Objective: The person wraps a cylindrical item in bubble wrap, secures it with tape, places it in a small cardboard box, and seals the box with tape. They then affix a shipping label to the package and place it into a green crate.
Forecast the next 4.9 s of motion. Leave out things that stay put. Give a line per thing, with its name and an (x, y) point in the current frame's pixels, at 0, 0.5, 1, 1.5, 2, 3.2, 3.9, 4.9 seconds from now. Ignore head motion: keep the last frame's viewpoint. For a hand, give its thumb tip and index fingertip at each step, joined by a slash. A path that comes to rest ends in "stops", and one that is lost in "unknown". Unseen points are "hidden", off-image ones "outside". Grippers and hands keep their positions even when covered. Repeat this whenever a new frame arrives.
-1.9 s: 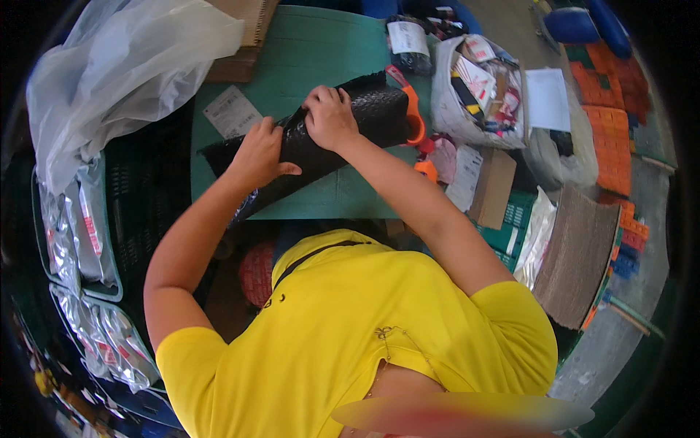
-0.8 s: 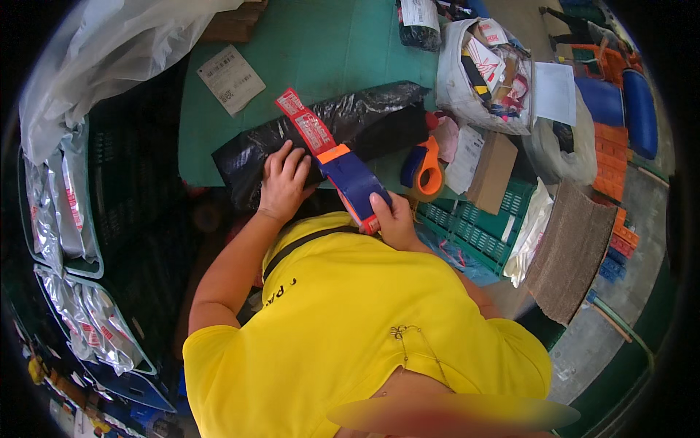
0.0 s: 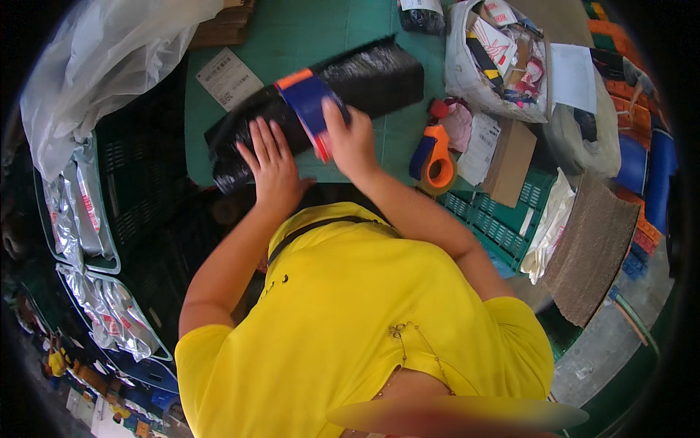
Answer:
black bubble-wrapped cylindrical package: (317, 107) (295, 60) (309, 126) (296, 152) (316, 99) (342, 130) (351, 106) (362, 123)
orange and blue dispenser with red fragile tape: (312, 109) (303, 121) (330, 17) (352, 32) stops
orange and blue dispenser with clear tape: (434, 160) (434, 160) (434, 160) (434, 160) (434, 160) (459, 173) (394, 146) (401, 201)
left hand: (303, 172)/(270, 122) (257, 73)/(238, 45) (303, 195)/(289, 166) (309, 187)/(297, 178) (335, 157)/(289, 103) (315, 119)/(318, 75) (332, 131)/(304, 91) (350, 124)/(332, 76)
right hand: (328, 111)/(326, 133) (313, 122)/(319, 134) (315, 46)/(318, 29) (283, 119)/(289, 103) (363, 140)/(362, 104) (442, 138)/(437, 148) (402, 110)/(396, 124) (397, 193)/(399, 187)

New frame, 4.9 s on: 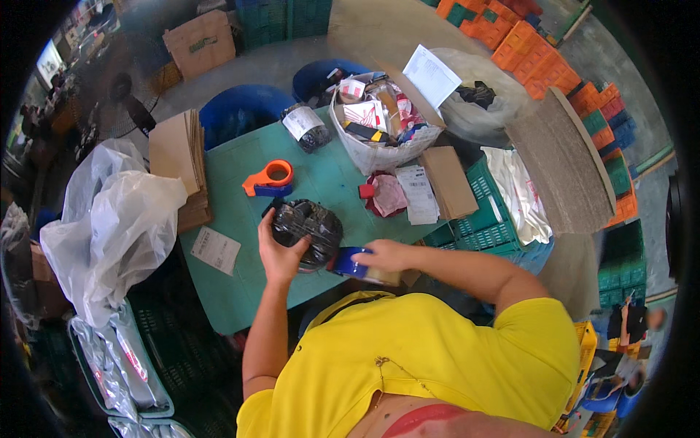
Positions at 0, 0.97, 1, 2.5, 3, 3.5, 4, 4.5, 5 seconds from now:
black bubble-wrapped cylindrical package: (307, 232) (313, 229) (313, 228) (283, 225) (285, 219) (341, 246) (299, 229) (302, 232) (322, 249)
orange and blue dispenser with clear tape: (363, 265) (380, 252) (370, 253) (359, 202) (354, 206) (320, 175) (382, 269) (346, 196) (366, 215)
left hand: (300, 238)/(271, 213) (293, 234)/(281, 211) (292, 234)/(281, 211) (313, 262)/(278, 244) (277, 224)/(248, 210) (334, 253)/(323, 223) (271, 228)/(273, 207) (320, 234)/(262, 209) (338, 251)/(309, 214)
right hand: (356, 261)/(365, 261) (364, 238)/(377, 246) (353, 244)/(372, 250) (316, 233)/(306, 197) (334, 226)/(348, 203) (340, 169)/(335, 185) (368, 253)/(380, 265) (337, 184)/(342, 192) (358, 173)/(359, 196)

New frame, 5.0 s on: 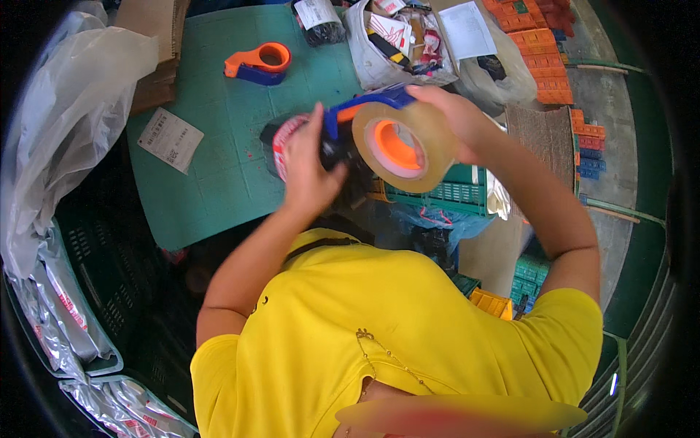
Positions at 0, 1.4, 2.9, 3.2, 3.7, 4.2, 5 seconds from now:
black bubble-wrapped cylindrical package: (323, 159) (314, 140) (325, 147) (336, 182) (314, 133) (256, 139) (239, 108)
orange and blue dispenser with clear tape: (392, 137) (389, 174) (380, 161) (307, 135) (365, 188) (271, 106) (309, 175)
left hand: (338, 166)/(322, 114) (301, 137)/(279, 120) (290, 138)/(282, 141) (365, 204)/(353, 202) (268, 139)/(268, 129) (209, 87)/(217, 77) (224, 122)/(207, 89)
right hand: (412, 93)/(401, 116) (413, 164)/(400, 174) (374, 150)/(377, 157) (308, 113)/(307, 125) (389, 178)/(371, 186) (298, 104)/(278, 120) (325, 173)/(321, 180)

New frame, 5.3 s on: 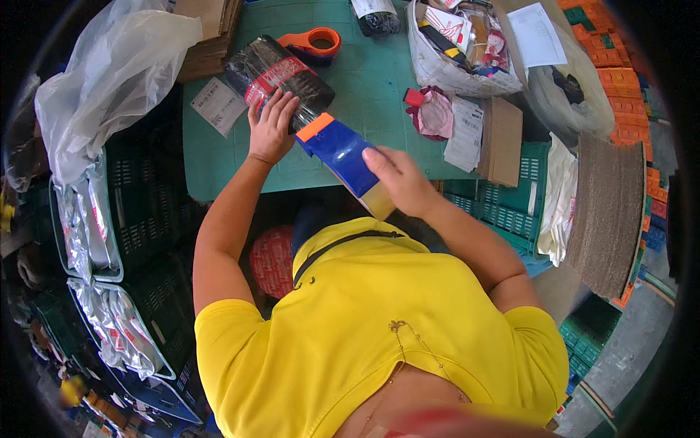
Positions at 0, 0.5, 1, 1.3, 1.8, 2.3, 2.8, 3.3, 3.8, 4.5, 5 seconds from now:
black bubble-wrapped cylindrical package: (279, 83) (316, 121) (297, 126) (324, 157) (277, 110) (298, 168) (312, 139) (298, 131) stops
orange and blue dispenser with clear tape: (346, 162) (456, 208) (374, 152) (307, 73) (372, 192) (377, 104) stops
white shipping label: (219, 105) (219, 105) (219, 105) (219, 105) (219, 105) (219, 105) (219, 105) (186, 159) (233, 107) (263, 205) (264, 221)
left hand: (293, 127)/(298, 96) (300, 119)/(284, 97) (269, 125)/(260, 109) (347, 187)/(320, 164) (246, 100)/(245, 88) (272, 195)/(256, 166) (262, 159)/(247, 130) (201, 180)/(200, 181) (242, 159)/(249, 158) (276, 167)/(280, 163) (247, 186)/(268, 166)
right hand: (364, 156)/(361, 174) (466, 181)/(459, 191) (355, 141)/(373, 148) (326, 55)/(324, 77) (373, 176)/(371, 182) (336, 127)/(341, 135) (343, 114)/(343, 119) (303, 119)/(309, 100) (260, 96)/(262, 80) (271, 154)/(272, 149) (287, 175)/(293, 174)

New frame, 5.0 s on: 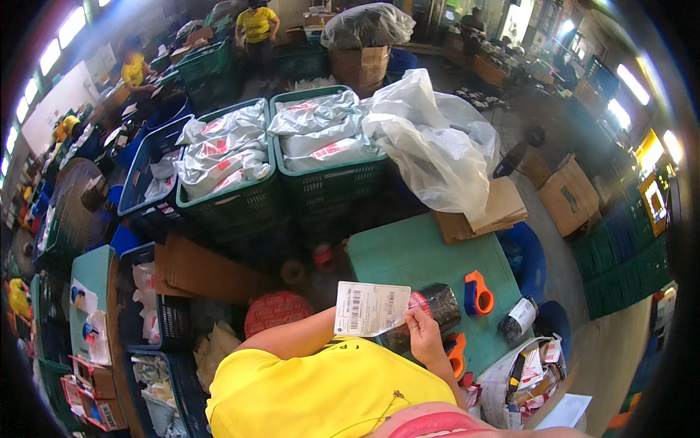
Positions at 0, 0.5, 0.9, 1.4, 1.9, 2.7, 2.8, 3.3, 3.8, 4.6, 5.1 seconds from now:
black bubble-wrapped cylindrical package: (429, 310) (429, 310) (429, 310) (429, 310) (432, 314) (427, 306) (419, 309) (409, 315) (406, 321) (400, 323) (418, 317)
white shipping label: (372, 309) (414, 322) (436, 324) (442, 313) (441, 315) (432, 298) (426, 294) (420, 309) (422, 317) (422, 323) (440, 314)
translucent label backing paper: hidden hidden (386, 301) (386, 273) (392, 273) (392, 273) (392, 273) (392, 273) (395, 276) hidden hidden
left hand: (380, 288)/(398, 301) (410, 305)/(413, 316) (394, 293)/(398, 299) (383, 258)/(384, 249) (402, 354)/(435, 319) (405, 338)/(432, 305) (410, 334)/(433, 291) (391, 298)/(386, 298) (382, 273)/(374, 265) (370, 323)/(369, 292) (394, 308)/(398, 272)
right hand: (406, 317)/(405, 320) (420, 325)/(427, 320) (409, 338)/(409, 343) (420, 332)/(417, 336) (448, 346)/(431, 349) (452, 300)/(457, 299) (441, 297)/(454, 289) (435, 308)/(453, 312) (428, 327)/(446, 339) outside (461, 376)/(470, 371)

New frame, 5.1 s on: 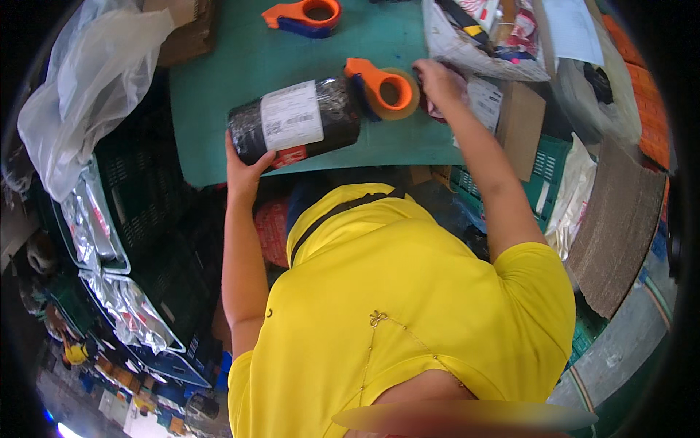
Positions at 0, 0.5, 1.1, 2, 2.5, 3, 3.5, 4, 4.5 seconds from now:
black bubble-wrapped cylindrical package: (295, 123) (294, 121) (300, 134) (294, 151) (290, 123) (292, 124) stops
white shipping label: (291, 115) (297, 112) (305, 130) (307, 152) (296, 115) stops
small red stamp: (420, 72) (314, 123) (348, 89) (393, 51) (393, 51) hidden hidden hidden hidden
left hand: (273, 152)/(231, 130) (282, 148)/(234, 129) (291, 173)/(238, 146) unknown
right hand: (418, 75)/(416, 60) (319, 132)/(322, 114) (372, 54)/(388, 38) (301, 127)/(284, 122) (292, 121)/(298, 83) (280, 133)/(285, 87) (283, 135)/(286, 87) (283, 134)/(283, 86) (297, 126)/(286, 85)

